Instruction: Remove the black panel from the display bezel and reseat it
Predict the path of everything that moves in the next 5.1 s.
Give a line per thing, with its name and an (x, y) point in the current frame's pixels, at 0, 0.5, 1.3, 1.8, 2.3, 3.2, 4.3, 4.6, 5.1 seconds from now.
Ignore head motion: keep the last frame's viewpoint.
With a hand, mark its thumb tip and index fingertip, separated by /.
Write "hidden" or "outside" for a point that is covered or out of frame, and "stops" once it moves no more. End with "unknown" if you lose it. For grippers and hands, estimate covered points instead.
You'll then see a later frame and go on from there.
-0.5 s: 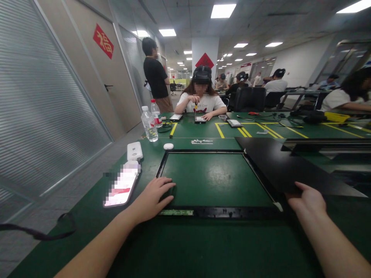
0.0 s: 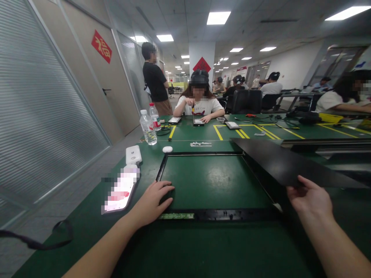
flat black display panel: hidden (253, 160) (201, 177) (198, 174) (201, 175) (207, 175) stops
left hand: (170, 198)/(175, 189) (159, 175)/(160, 171) (139, 173)/(141, 166) (148, 176)/(152, 164) (155, 176)/(159, 165) (161, 179)/(165, 169) (160, 177)/(161, 169) stops

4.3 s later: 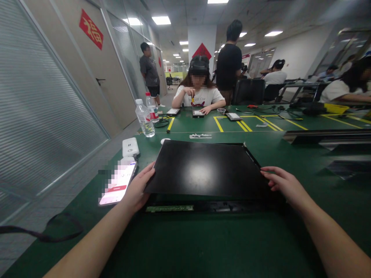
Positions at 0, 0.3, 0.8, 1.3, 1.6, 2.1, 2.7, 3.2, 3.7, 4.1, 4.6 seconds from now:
left hand: (158, 170)/(159, 161) (158, 170)/(161, 161) (158, 170)/(160, 162) (159, 173)/(159, 164) (163, 179)/(161, 171) (163, 181)/(161, 173) (163, 182)/(162, 171) (163, 183)/(162, 172) (161, 201)/(171, 183) stops
right hand: (262, 173)/(260, 171) (262, 175)/(260, 172) (270, 184)/(263, 171) (270, 182)/(264, 170) (270, 182)/(264, 171) (271, 182)/(265, 172) (272, 183)/(265, 171) (269, 179)/(263, 171) (257, 181)/(250, 171) (257, 181)/(249, 174) (257, 181)/(249, 175)

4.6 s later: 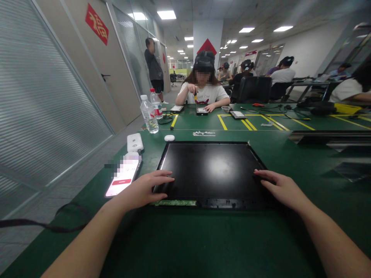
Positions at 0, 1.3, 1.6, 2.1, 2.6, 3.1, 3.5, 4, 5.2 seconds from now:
left hand: (163, 194)/(175, 181) (156, 174)/(163, 168) (155, 175)/(163, 168) (155, 172)/(149, 160) (155, 173)/(157, 163) (155, 173)/(155, 165) (156, 174)/(159, 173) (161, 167)/(164, 161) (164, 170)/(168, 161)
right hand: (260, 180)/(252, 174) (270, 181)/(261, 173) (273, 183)/(261, 174) (273, 184)/(262, 174) (273, 183)/(261, 174) (273, 183)/(261, 174) (275, 182)/(262, 173) (277, 181)/(267, 172) (276, 184)/(265, 173)

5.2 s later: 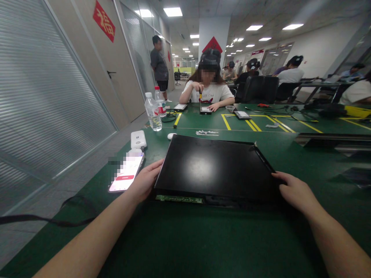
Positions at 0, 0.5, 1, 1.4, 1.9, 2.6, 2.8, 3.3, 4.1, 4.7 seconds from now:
flat black display panel: (216, 164) (214, 165) (214, 166) (214, 164) (219, 157) (224, 148) (226, 147) (228, 148) (224, 156) (223, 157)
left hand: (166, 168)/(170, 159) (164, 165)/(171, 163) (175, 173)/(170, 166) (172, 171)/(171, 161) (172, 170)/(169, 153) (172, 170)/(165, 156) (171, 170)/(161, 151) (172, 172)/(163, 155) (175, 174)/(168, 157) (174, 174)/(168, 158)
right hand: (280, 186)/(269, 175) (280, 186)/(269, 175) (279, 185)/(268, 175) (277, 181)/(270, 174) (276, 173)/(277, 167) (275, 172)/(283, 163) (280, 170)/(287, 162) (284, 168)/(293, 162) (279, 170)/(287, 165) (279, 171)/(287, 165)

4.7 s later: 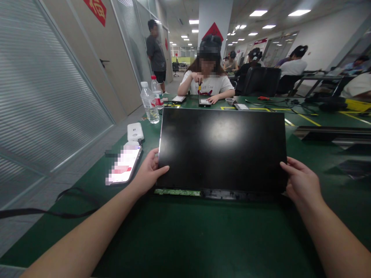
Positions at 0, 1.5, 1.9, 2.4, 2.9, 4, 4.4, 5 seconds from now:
flat black display panel: (221, 150) (215, 153) (212, 154) (211, 158) (211, 159) (210, 155) (210, 156) (210, 158)
left hand: (172, 166)/(166, 150) (170, 164)/(164, 148) (166, 162)/(166, 146) (168, 165)/(167, 149) (172, 165)/(170, 150) (167, 165)/(170, 140) (167, 164)/(170, 143) (164, 153)/(172, 151)
right hand: (276, 163)/(284, 158) (277, 165)/(283, 156) (275, 164)/(275, 159) (273, 165)/(272, 163) (274, 165)/(276, 159) (266, 170)/(268, 169) stops

